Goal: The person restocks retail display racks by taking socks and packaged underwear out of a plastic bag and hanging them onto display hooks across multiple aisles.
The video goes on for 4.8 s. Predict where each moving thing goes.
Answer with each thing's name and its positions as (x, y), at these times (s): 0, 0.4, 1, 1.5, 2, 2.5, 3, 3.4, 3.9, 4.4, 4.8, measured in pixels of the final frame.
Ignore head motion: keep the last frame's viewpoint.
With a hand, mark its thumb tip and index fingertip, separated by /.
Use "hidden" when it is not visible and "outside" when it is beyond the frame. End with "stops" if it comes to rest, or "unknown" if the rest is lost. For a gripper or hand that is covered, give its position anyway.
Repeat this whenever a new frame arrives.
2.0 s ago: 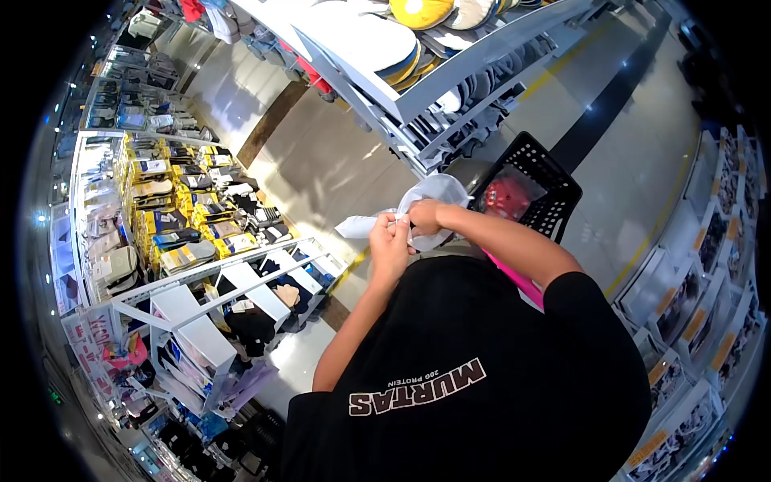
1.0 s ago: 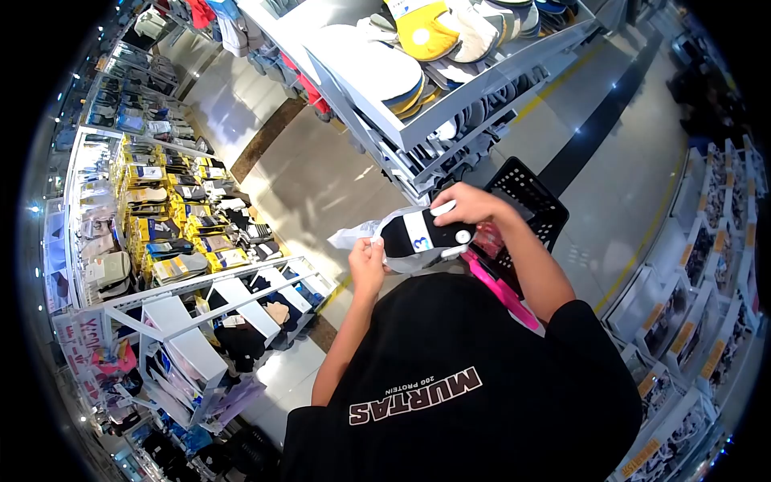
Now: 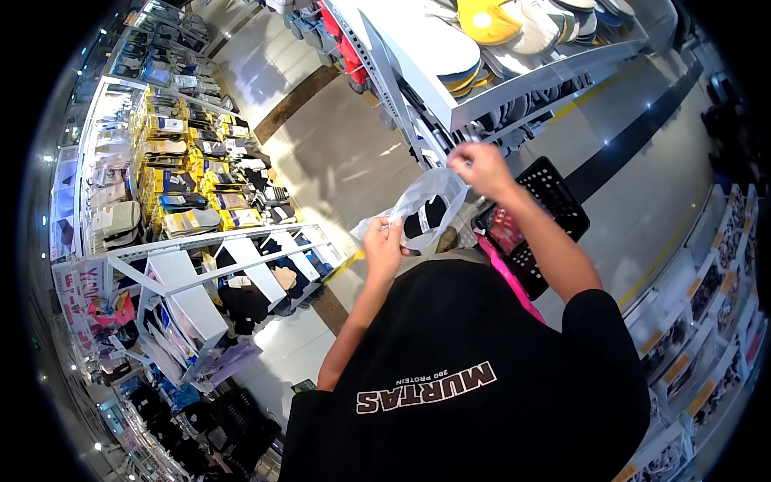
translucent white plastic bag: (422, 210) (449, 215) (452, 221) (437, 233) (417, 216) (425, 218) (421, 218) (429, 218) (426, 222) (432, 228) (473, 224)
black socks with white label: (424, 218) (433, 225) (442, 232) (456, 223) (500, 119) hidden hidden hidden hidden hidden hidden
left hand: (400, 219)/(397, 224) (440, 220)/(437, 224) (433, 219)/(432, 222) (410, 214)/(407, 217) (391, 217)/(390, 221) (392, 224)/(392, 228) (392, 221)/(392, 226) (394, 222)/(393, 226) (393, 223)/(393, 227) (393, 228)/(390, 227) (416, 235)/(421, 221)
right hand: (454, 158)/(459, 157) (446, 225)/(445, 217) (448, 235)/(442, 225) (481, 218)/(471, 196) (496, 125)/(504, 114) (448, 151)/(456, 126) (478, 105)/(479, 103) (468, 108)/(476, 99) (465, 124)/(474, 102) (483, 214)/(476, 208) (538, 237)/(530, 231)

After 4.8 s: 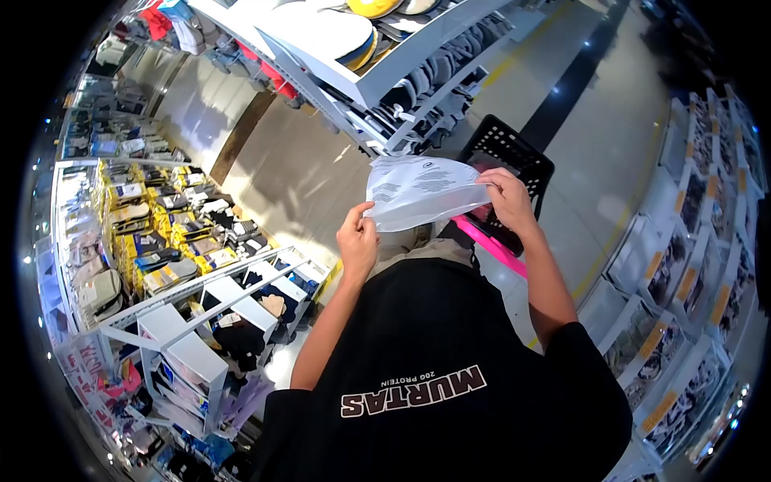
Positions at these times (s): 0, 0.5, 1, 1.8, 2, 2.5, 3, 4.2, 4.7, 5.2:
translucent white plastic bag: (422, 192) (490, 217) (479, 232) (511, 332) (518, 330) (481, 340) (471, 317) (247, 164) stops
black basket cart with pink handle: (506, 172) (491, 188) (493, 195) (484, 265) (478, 271) (470, 275) (451, 282) (326, 279) (287, 226) (255, 185)
left hand: (369, 220)/(370, 205) (462, 264)/(463, 230) (476, 266)/(473, 255) (524, 367)/(516, 360) (536, 370)/(529, 364) (538, 366)/(527, 362) (524, 367)/(512, 363) (362, 344)/(355, 345) (301, 281)/(295, 282) (254, 229)/(247, 232)
right hand: (491, 185)/(482, 182) (530, 244)/(528, 240) (516, 260)/(515, 258) (537, 332)/(535, 328) (539, 327)/(535, 321) (499, 324)/(496, 319) (481, 299)/(475, 288) (365, 358)/(378, 335) (300, 293)/(314, 266) (249, 233)/(263, 206)

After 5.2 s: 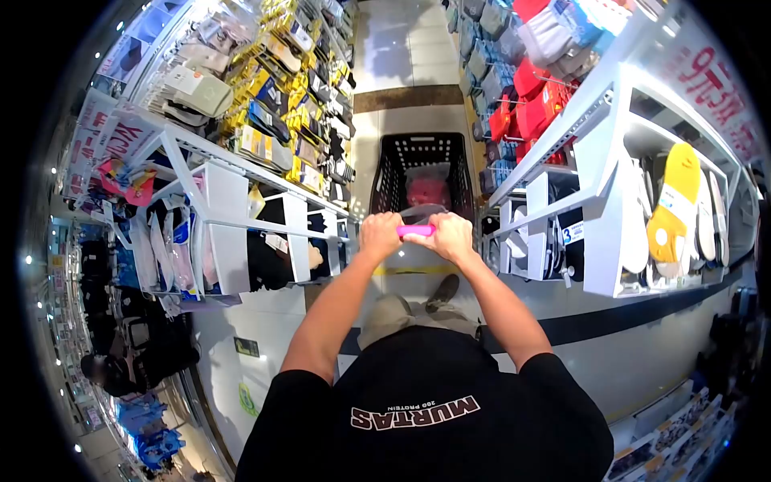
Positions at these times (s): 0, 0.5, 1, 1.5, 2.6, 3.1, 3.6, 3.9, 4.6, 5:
black basket cart with pink handle: (423, 183) (408, 123) (389, 70) (415, 41) (383, 17) (391, 19) (387, 34) (387, 24) outside outside
plastic bag of red underwear: (428, 188) (428, 188) (428, 188) (428, 188) (428, 188) (428, 188) (411, 93) (405, 92) (394, 17) outside
left hand: (404, 231)/(398, 228) (402, 164)/(397, 161) (398, 110)/(394, 103) (391, 57)/(386, 56) (329, 33)/(330, 31) (336, 31)/(334, 32) (333, 31)/(330, 35) (335, 29)/(332, 34) (362, 16)/(356, 14) (369, 17)/(362, 12)
right hand: (409, 240)/(436, 231) (407, 168)/(434, 164) (403, 106)/(421, 98) (393, 51)/(414, 54) (390, 40)/(392, 46) (415, 64)/(423, 65) (424, 81)/(432, 89) (416, 90)/(421, 93) (406, 13)/(407, 17) outside

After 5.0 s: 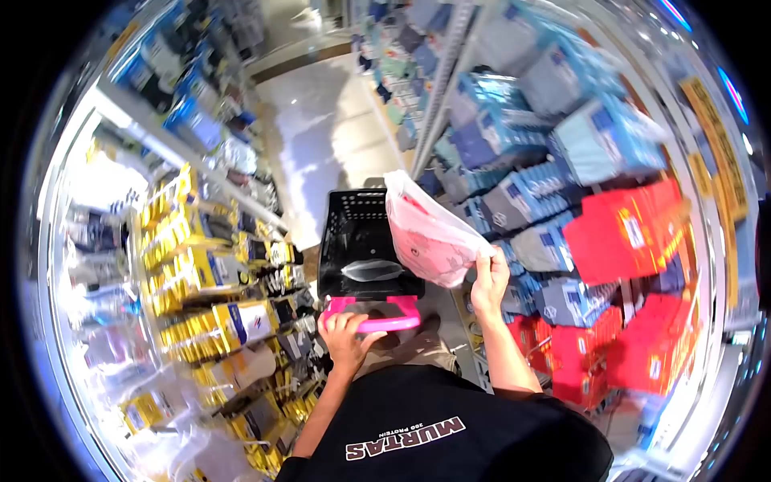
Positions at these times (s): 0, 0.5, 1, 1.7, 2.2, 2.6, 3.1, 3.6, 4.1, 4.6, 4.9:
black basket cart with pink handle: (367, 245) (376, 223) (398, 236) (382, 205) stops
plastic bag of red underwear: (431, 235) (469, 316) (455, 313) (451, 314) (452, 314) (453, 313) (454, 300) (447, 294) (448, 295) (447, 299) (449, 302)
red underwear pack with hook: hidden hidden hidden hidden hidden hidden hidden hidden (509, 303) (625, 335) (666, 295)
left hand: (383, 333)/(364, 319) (386, 281)/(375, 271) (486, 308)/(485, 284) (486, 275)/(484, 278) (522, 274)/(515, 274) (519, 270)/(510, 276) (519, 283)/(517, 288) (514, 274)/(513, 278) (515, 264)/(509, 271) (514, 286)/(508, 292) (510, 283)/(503, 290)
right hand: (484, 249)/(475, 252) (538, 349)/(530, 352) (541, 374)/(535, 379) (532, 352)/(534, 353) (507, 348)/(507, 349) (504, 343)/(505, 344) (532, 333)/(533, 331) (491, 301)/(487, 300) (519, 318)/(522, 317) (641, 354)/(638, 347) (685, 320)/(682, 313)

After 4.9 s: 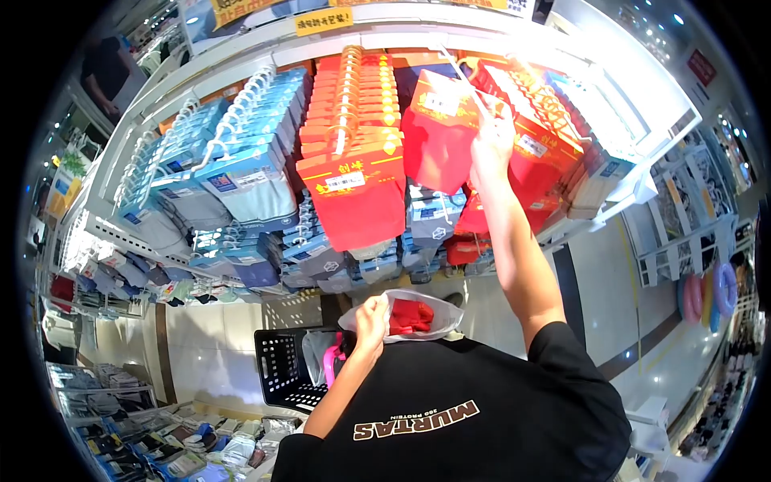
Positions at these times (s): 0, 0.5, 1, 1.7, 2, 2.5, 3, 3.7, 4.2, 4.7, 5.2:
plastic bag of red underwear: (406, 316) (397, 315) (391, 310) (392, 312) (386, 312) (392, 316) (388, 315) (399, 312) (387, 314) (396, 316) (395, 320)
red underwear pack with hook: hidden hidden hidden (399, 309) (430, 271) (446, 145) (430, 124) (430, 124) (430, 124) (430, 124) hidden
red underwear pack with hook: hidden hidden hidden hidden hidden hidden hidden hidden (400, 312) (467, 190) (446, 111)
left hand: (384, 296)/(390, 304) (379, 297)/(385, 301) (383, 289)/(388, 294) (370, 294)/(374, 295) (369, 294)/(375, 298) (364, 297)/(370, 302) (369, 299)/(375, 301) (380, 296)/(386, 300) (365, 295)/(372, 298) (379, 297)/(384, 300) (370, 304)/(375, 307)
right hand: (487, 100)/(479, 99) (439, 112)/(474, 97) (409, 299)/(407, 296) (419, 309)/(410, 293) (455, 260)/(456, 246) (494, 123)/(492, 118) (444, 115)/(471, 92) (392, 335)/(384, 313) (415, 314)/(415, 304) (495, 179)/(492, 165) (471, 95)/(477, 92)

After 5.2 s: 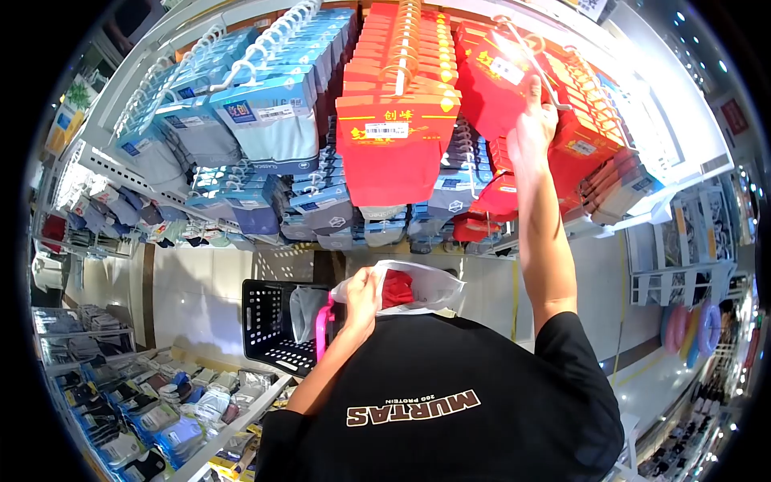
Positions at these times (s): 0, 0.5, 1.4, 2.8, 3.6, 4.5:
red underwear pack with hook: (498, 84) (484, 110) (484, 110) (484, 110) (484, 110) hidden
red underwear pack with hook: hidden hidden hidden (414, 284) (507, 207) (488, 113)
left hand: (377, 269)/(382, 273) (372, 263)/(377, 268) (357, 258)/(366, 261) (394, 258)/(398, 260) (378, 258)/(381, 261) (382, 264)/(384, 268)
right hand: (531, 75)/(533, 74) (487, 144)/(505, 129) (379, 298)/(374, 288) (423, 278)/(421, 262) (550, 187)/(540, 172) (441, 241)/(439, 231)

